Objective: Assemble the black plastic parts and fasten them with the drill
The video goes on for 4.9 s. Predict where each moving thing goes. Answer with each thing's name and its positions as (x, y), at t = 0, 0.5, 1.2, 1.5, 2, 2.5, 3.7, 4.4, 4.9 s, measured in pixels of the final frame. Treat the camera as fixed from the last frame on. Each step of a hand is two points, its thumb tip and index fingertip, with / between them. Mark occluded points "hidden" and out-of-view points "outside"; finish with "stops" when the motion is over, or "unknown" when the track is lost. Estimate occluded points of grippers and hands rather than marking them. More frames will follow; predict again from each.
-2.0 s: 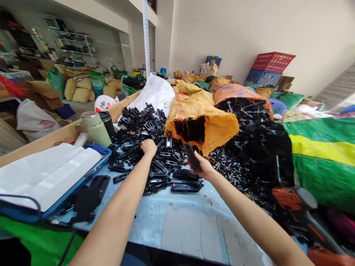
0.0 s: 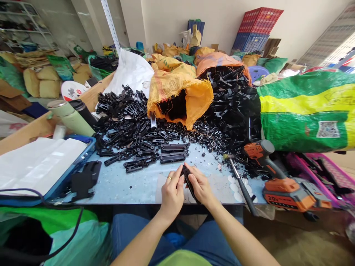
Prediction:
long black plastic housing: (190, 185) (187, 180) (182, 179) (172, 183) (171, 184) hidden (185, 182) (182, 183) (190, 195)
short black plastic link: (182, 174) (171, 178) hidden hidden hidden hidden (172, 192) (172, 196) hidden
black plastic forked arm: hidden hidden (198, 191) (198, 191) (196, 190) (210, 189) (209, 189) (215, 189) (215, 190)
left hand: (180, 177)/(183, 166) (172, 180)/(171, 171) (182, 183)/(186, 176) (195, 198)/(190, 180) (194, 195)/(188, 184) (210, 173)/(209, 165) (174, 172)/(172, 170) (171, 183)/(169, 188) unknown
right hand: (190, 176)/(184, 163) (200, 150)/(198, 143) (210, 186)/(203, 181) (203, 194)/(205, 189) (205, 192)/(207, 187) (213, 173)/(212, 170) (201, 191)/(198, 182) (175, 185)/(168, 175) (179, 186)/(173, 177)

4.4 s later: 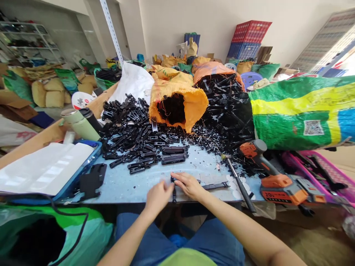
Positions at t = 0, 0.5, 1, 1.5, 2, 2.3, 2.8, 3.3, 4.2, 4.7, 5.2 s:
long black plastic housing: (183, 183) (191, 193) (201, 207) (188, 179) (174, 163) stops
black plastic forked arm: (214, 186) (214, 188) (214, 209) (195, 178) hidden hidden hidden hidden hidden hidden hidden
long black plastic housing: (154, 125) (154, 125) (154, 125) (154, 125) (154, 123) (155, 121) (186, 175) (185, 175) (184, 181) (181, 179) (172, 183)
short black plastic link: hidden hidden hidden hidden hidden hidden (133, 147) (173, 164) (173, 182) hidden hidden
black plastic forked arm: hidden hidden hidden hidden hidden hidden hidden hidden hidden (221, 137) (194, 174)
right hand: (176, 183)/(170, 175) (180, 184)/(174, 176) (220, 197)/(219, 203) (182, 156)/(180, 153) (151, 127)/(156, 122) (153, 122)/(155, 121) (190, 177)/(189, 166) (181, 163)/(178, 156) (195, 151)/(191, 144) (220, 141)/(218, 137) (203, 178)/(200, 170)

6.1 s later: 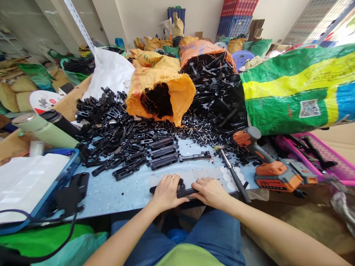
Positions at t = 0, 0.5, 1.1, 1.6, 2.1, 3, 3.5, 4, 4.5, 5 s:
long black plastic housing: (164, 189) (164, 188) (176, 184) (176, 184) (177, 184) (179, 183) (181, 181) (193, 233) (162, 168) (162, 171)
black plastic forked arm: (189, 192) (186, 189) (202, 189) (202, 189) (202, 189) (197, 189) (196, 185) (208, 228) hidden hidden
left hand: (189, 201)/(181, 183) (188, 197)/(183, 182) (188, 139)/(187, 138) (153, 182)/(159, 179) (159, 182)/(164, 179) (180, 196)/(179, 180) (183, 194)/(179, 181) (172, 243)/(187, 209) (170, 176)/(172, 166) (135, 164)/(133, 156)
right hand: (192, 195)/(196, 190) (192, 191)/(196, 187) (201, 158)/(201, 157) (200, 145)/(199, 143) (192, 181)/(193, 183) (194, 195)/(190, 181) (196, 192)/(200, 181) (186, 190)/(174, 192) (174, 135)/(174, 135) (146, 111)/(151, 109)

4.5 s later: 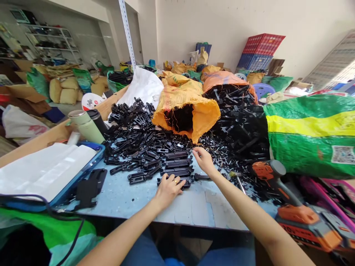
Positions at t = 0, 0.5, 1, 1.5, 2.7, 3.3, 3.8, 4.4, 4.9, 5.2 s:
black plastic forked arm: (203, 177) (203, 177) (203, 177) (203, 177) (203, 177) (204, 177) (221, 185) (203, 220) (202, 214) (202, 214)
long black plastic housing: hidden hidden (174, 134) (199, 204) (201, 196) (192, 206) (183, 198) (176, 202) (172, 208) (173, 207)
short black plastic link: hidden hidden (141, 177) (148, 183) (190, 190) (183, 205) (178, 217) hidden hidden hidden
left hand: (183, 193)/(187, 183) (154, 172)/(153, 164) (132, 182)/(136, 177) (153, 183)/(150, 179) (189, 196)/(192, 184) (186, 210)/(195, 199) (186, 200)/(191, 195) (189, 206)/(194, 199) (196, 220)/(193, 205) (194, 218)/(193, 205)
right hand: (194, 152)/(193, 152) (169, 124)/(173, 122) (178, 139)/(178, 139) (204, 213)/(202, 200) (200, 199)/(194, 182) (208, 173)/(217, 169) (217, 180)/(233, 171) (207, 227)/(207, 217) (204, 218)/(207, 214) (204, 217)/(205, 211)

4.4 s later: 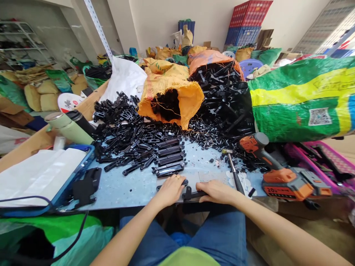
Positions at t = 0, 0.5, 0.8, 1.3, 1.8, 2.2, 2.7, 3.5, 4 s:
black plastic forked arm: (194, 195) (191, 190) (191, 190) (205, 189) (198, 191) stops
long black plastic housing: (171, 185) (168, 190) (168, 190) (180, 186) (180, 186) (180, 186) (178, 185) (183, 186) (183, 186)
left hand: (183, 186)/(187, 179) (189, 196)/(186, 185) (187, 195)/(185, 185) (205, 177)/(207, 168) (188, 165)/(191, 163) (156, 188)/(160, 186) (160, 192)/(165, 184) (179, 198)/(182, 187) (178, 199)/(182, 188)
right hand: (199, 200)/(200, 192) (195, 193)/(198, 190) (196, 192)/(197, 188) (208, 182)/(209, 180) (217, 145)/(215, 144) (211, 152)/(209, 149) (193, 183)/(192, 184) (192, 181)/(191, 183) (192, 181)/(190, 182)

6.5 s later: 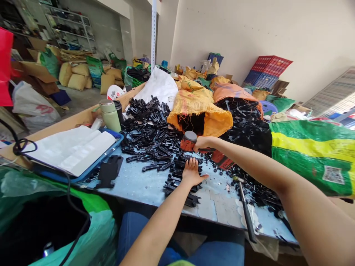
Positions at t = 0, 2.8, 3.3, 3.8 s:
orange and grey cordless drill: (205, 149) (224, 157) (225, 161) (225, 168)
left hand: (209, 176)/(197, 161) (195, 213)/(192, 180) unknown
right hand: (197, 153)/(196, 151) (214, 160)/(212, 158) (216, 163)/(215, 162) (216, 171)/(215, 171)

